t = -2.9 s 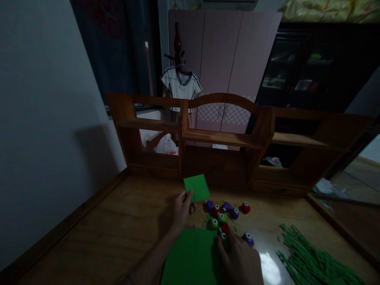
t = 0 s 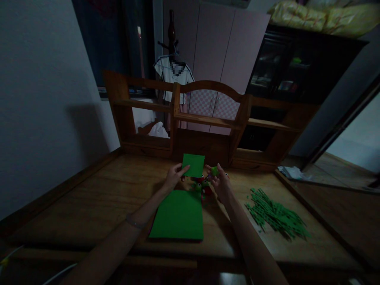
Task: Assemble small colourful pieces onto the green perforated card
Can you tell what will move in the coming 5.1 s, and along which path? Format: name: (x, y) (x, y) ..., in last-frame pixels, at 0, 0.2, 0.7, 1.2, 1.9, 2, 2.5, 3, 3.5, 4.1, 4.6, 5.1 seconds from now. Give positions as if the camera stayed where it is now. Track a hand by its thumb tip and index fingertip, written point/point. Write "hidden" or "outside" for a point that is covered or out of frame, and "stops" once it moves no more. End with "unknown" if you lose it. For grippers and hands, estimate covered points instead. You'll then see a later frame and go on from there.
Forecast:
small green paper square: (194, 165) (196, 169) (199, 172) (195, 177) stops
small green craft punch: (214, 171) (216, 176) (218, 177) (214, 178) stops
left hand: (190, 168)/(188, 171) (192, 170)/(188, 175) (195, 173)/(191, 177) (190, 168)/(190, 166) (186, 165)/(187, 167) (185, 164)/(187, 167) (185, 165)/(187, 164) (186, 166)/(187, 165) stops
right hand: (218, 167)/(213, 168) (216, 171)/(214, 171) (211, 172)/(210, 172) (207, 175)/(206, 176) stops

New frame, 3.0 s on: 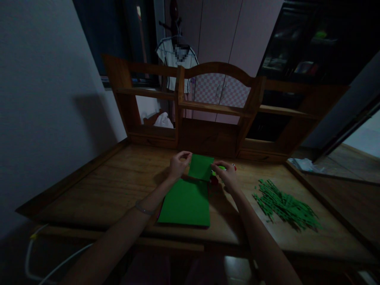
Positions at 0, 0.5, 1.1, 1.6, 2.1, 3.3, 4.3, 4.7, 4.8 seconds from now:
small green paper square: (201, 168) (201, 168) (201, 167) (202, 168) (201, 169) (203, 160) (199, 169) stops
left hand: (192, 155)/(193, 155) (192, 156)/(193, 155) (193, 157)/(193, 155) (193, 157)/(194, 156) (193, 158)/(193, 156) (193, 154)/(192, 156) (201, 164)/(200, 166) stops

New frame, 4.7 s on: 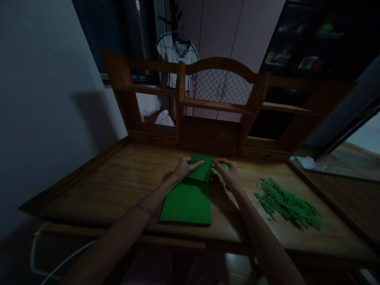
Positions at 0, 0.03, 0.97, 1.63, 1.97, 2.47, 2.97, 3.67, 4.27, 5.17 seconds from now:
right hand: (216, 162)/(214, 162) (216, 162)/(214, 162) (220, 160)/(217, 159) (216, 163)/(214, 162) (217, 163)/(214, 162) (216, 164)/(214, 163) (216, 164)/(214, 162) (244, 162)/(245, 163) (241, 160)/(243, 163) (231, 151)/(219, 156)

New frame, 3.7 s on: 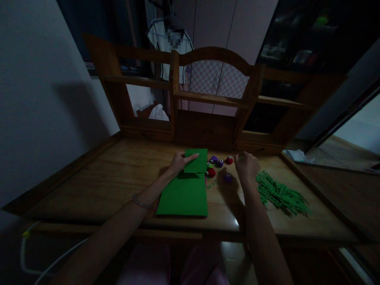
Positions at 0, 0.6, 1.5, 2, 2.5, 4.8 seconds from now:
right hand: (239, 156)/(240, 156) (237, 154)/(238, 157) (227, 145)/(215, 150) (224, 149)/(216, 158) (217, 150)/(213, 154) unknown

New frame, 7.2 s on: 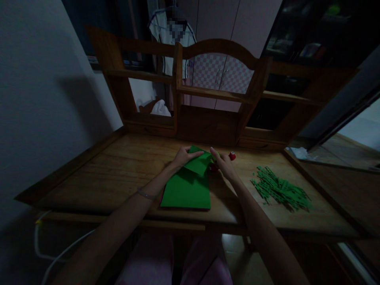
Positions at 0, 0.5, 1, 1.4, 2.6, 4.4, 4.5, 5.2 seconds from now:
left hand: (202, 154)/(200, 154) (202, 153)/(202, 155) (204, 154)/(203, 156) (205, 156)/(205, 157) stops
right hand: (213, 151)/(215, 163) (207, 158)/(208, 162) (206, 160)/(206, 161) (210, 155)/(209, 164) (208, 157)/(209, 164) (209, 156)/(209, 164) (209, 156)/(210, 164) (218, 149)/(221, 160)

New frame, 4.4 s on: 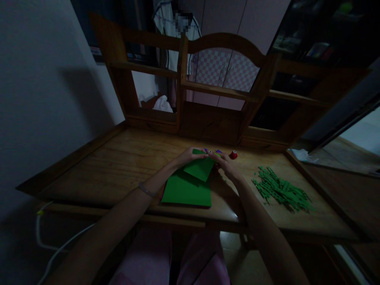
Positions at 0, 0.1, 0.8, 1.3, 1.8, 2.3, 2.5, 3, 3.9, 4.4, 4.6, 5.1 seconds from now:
small green paper square: (199, 165) (199, 164) (200, 164) (199, 156) (199, 157) (200, 159) (200, 159) (201, 159) (200, 161) (200, 162) (200, 162) (201, 156)
small green craft punch: (214, 155) (213, 155) (220, 154) (230, 149) (222, 152) (216, 153) (216, 153) (217, 153) (216, 156) (215, 156) (215, 156) (218, 153)
left hand: (208, 156)/(208, 157) (208, 155)/(208, 157) (207, 157)/(208, 156) (204, 149)/(202, 151) (205, 150)/(203, 151) (207, 152)/(204, 154) (207, 153)/(204, 154) (207, 153)/(205, 153) (208, 154)/(206, 155) (208, 155)/(204, 158) (208, 155)/(204, 158) (205, 147)/(205, 152)
right hand: (212, 154)/(211, 162) (212, 154)/(212, 162) (221, 147)/(223, 158) (235, 140)/(231, 153) (225, 145)/(219, 152) (218, 151)/(213, 149) (216, 150)/(211, 153) (213, 154)/(213, 156) (210, 155)/(207, 157) (210, 157)/(205, 155) (211, 156)/(206, 154) (214, 152)/(210, 158)

